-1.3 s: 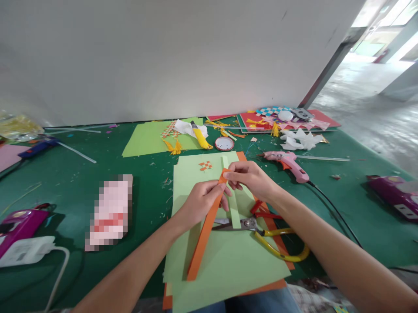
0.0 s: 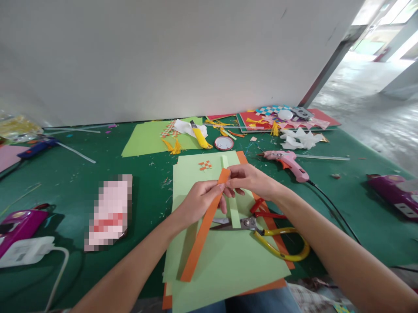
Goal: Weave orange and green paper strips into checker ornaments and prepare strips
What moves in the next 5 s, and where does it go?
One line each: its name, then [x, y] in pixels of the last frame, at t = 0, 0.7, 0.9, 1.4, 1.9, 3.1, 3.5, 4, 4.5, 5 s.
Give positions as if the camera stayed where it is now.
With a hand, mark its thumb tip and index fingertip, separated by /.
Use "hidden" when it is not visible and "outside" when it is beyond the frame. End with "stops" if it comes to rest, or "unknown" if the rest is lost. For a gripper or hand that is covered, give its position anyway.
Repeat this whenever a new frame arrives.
orange paper strip: [205, 225] [205, 227] [204, 227] [207, 223] [239, 241] [229, 203] [221, 187] [208, 171] [198, 161] [191, 159]
left hand: [224, 184]/[230, 199] [227, 188]/[230, 203] [227, 188]/[230, 203] [225, 182]/[230, 196] [228, 181]/[225, 195] [220, 175]/[216, 186] [220, 176]/[220, 184] [215, 172]/[215, 181] [217, 173]/[216, 180] [208, 166]/[210, 176]
right hand: [226, 186]/[226, 189] [233, 179]/[233, 181] [235, 178]/[236, 178] [235, 170]/[236, 172] [229, 186]/[228, 188] [227, 187]/[229, 189] [227, 185]/[229, 188] [227, 187]/[229, 189] [228, 186]/[229, 187] [229, 171]/[229, 172]

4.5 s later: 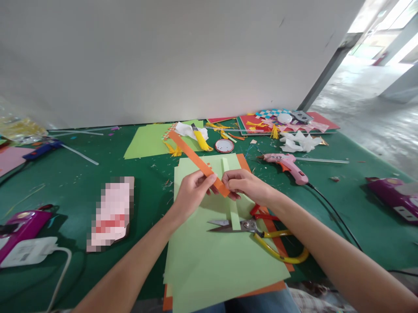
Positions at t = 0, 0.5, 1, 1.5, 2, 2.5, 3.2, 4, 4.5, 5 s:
orange paper strip: [199, 163] [193, 161] [221, 186] [211, 170] stops
scissors with red and yellow handles: [260, 230] [260, 230] [260, 230] [260, 230] [260, 230] [260, 230] [260, 230] [254, 232] [276, 230] [290, 204]
left hand: [218, 175]/[216, 182] [209, 169]/[211, 178] [226, 199]/[218, 205] [208, 175]/[210, 172] [206, 180]/[210, 170] [217, 189]/[221, 179] [229, 200]/[226, 181] [225, 198]/[225, 184] stops
right hand: [228, 188]/[230, 189] [229, 174]/[230, 174] [228, 186]/[223, 178] [227, 176]/[223, 172] [219, 189]/[211, 182] [233, 169]/[227, 171] [230, 177]/[219, 170] [255, 243]/[249, 217] [272, 235]/[264, 222] [280, 190]/[276, 190]

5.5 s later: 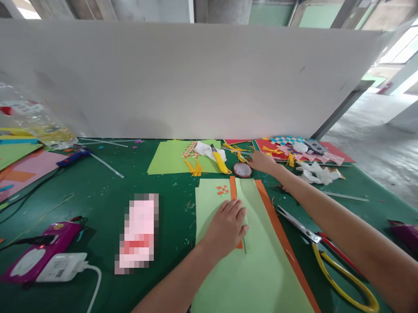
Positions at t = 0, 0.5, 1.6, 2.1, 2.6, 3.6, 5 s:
light green paper sheet: [245, 254] [245, 254] [245, 254] [245, 254] [257, 242] [255, 253] [257, 256]
right hand: [248, 163]/[249, 158] [250, 161]/[252, 156] outside outside/[254, 306] [293, 299]/[283, 303] [325, 285]/[325, 277] outside/[304, 305]

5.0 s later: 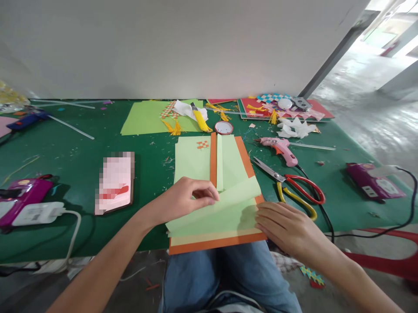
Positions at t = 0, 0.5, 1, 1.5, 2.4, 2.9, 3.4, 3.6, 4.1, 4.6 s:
light green paper sheet: [221, 191] [220, 188] [222, 188] [217, 187] [215, 184] [215, 185] [216, 185] [216, 185] [216, 184] [215, 182]
left hand: [217, 201]/[218, 205] [210, 185]/[216, 193] [214, 189]/[221, 194] [228, 234]/[240, 209] [213, 211]/[236, 194] [224, 229]/[234, 211] [223, 246]/[232, 214] [221, 242]/[231, 214] [227, 254]/[231, 214] [228, 217]/[231, 209]
right hand: [262, 225]/[256, 222] [258, 226]/[249, 215] [258, 215]/[245, 203] [259, 231]/[241, 224] [256, 212]/[256, 206] [253, 238]/[239, 217] [257, 239]/[242, 217] [259, 238]/[244, 216] [263, 226]/[256, 228] [256, 244]/[251, 231]

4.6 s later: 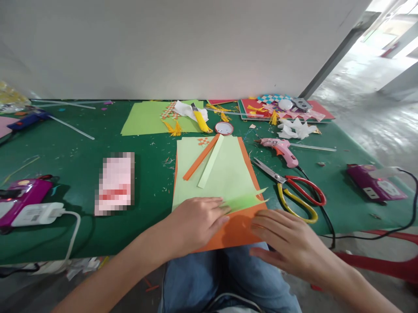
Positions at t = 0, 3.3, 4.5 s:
light green paper sheet: [216, 183] [183, 147] [183, 147]
orange paper sheet: [236, 230] [221, 87] [217, 172]
left hand: [229, 218]/[232, 210] [146, 118]/[165, 113] [198, 142]/[199, 142]
right hand: [257, 246]/[252, 233] [311, 67]/[310, 75] [233, 136]/[229, 130]

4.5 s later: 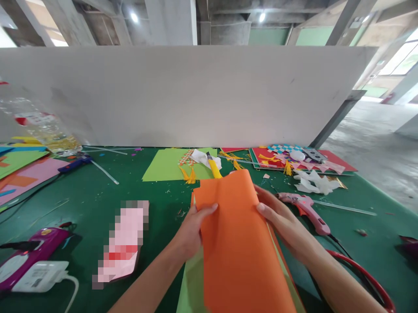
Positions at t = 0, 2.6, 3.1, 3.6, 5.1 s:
left hand: [217, 202]/[217, 198] [226, 208]/[226, 224] [225, 206]/[225, 225] [226, 207]/[227, 227] [216, 200]/[215, 218]
right hand: [254, 202]/[248, 190] [242, 209]/[239, 211] [241, 210]/[239, 212] [244, 208]/[246, 212] [248, 205]/[246, 222]

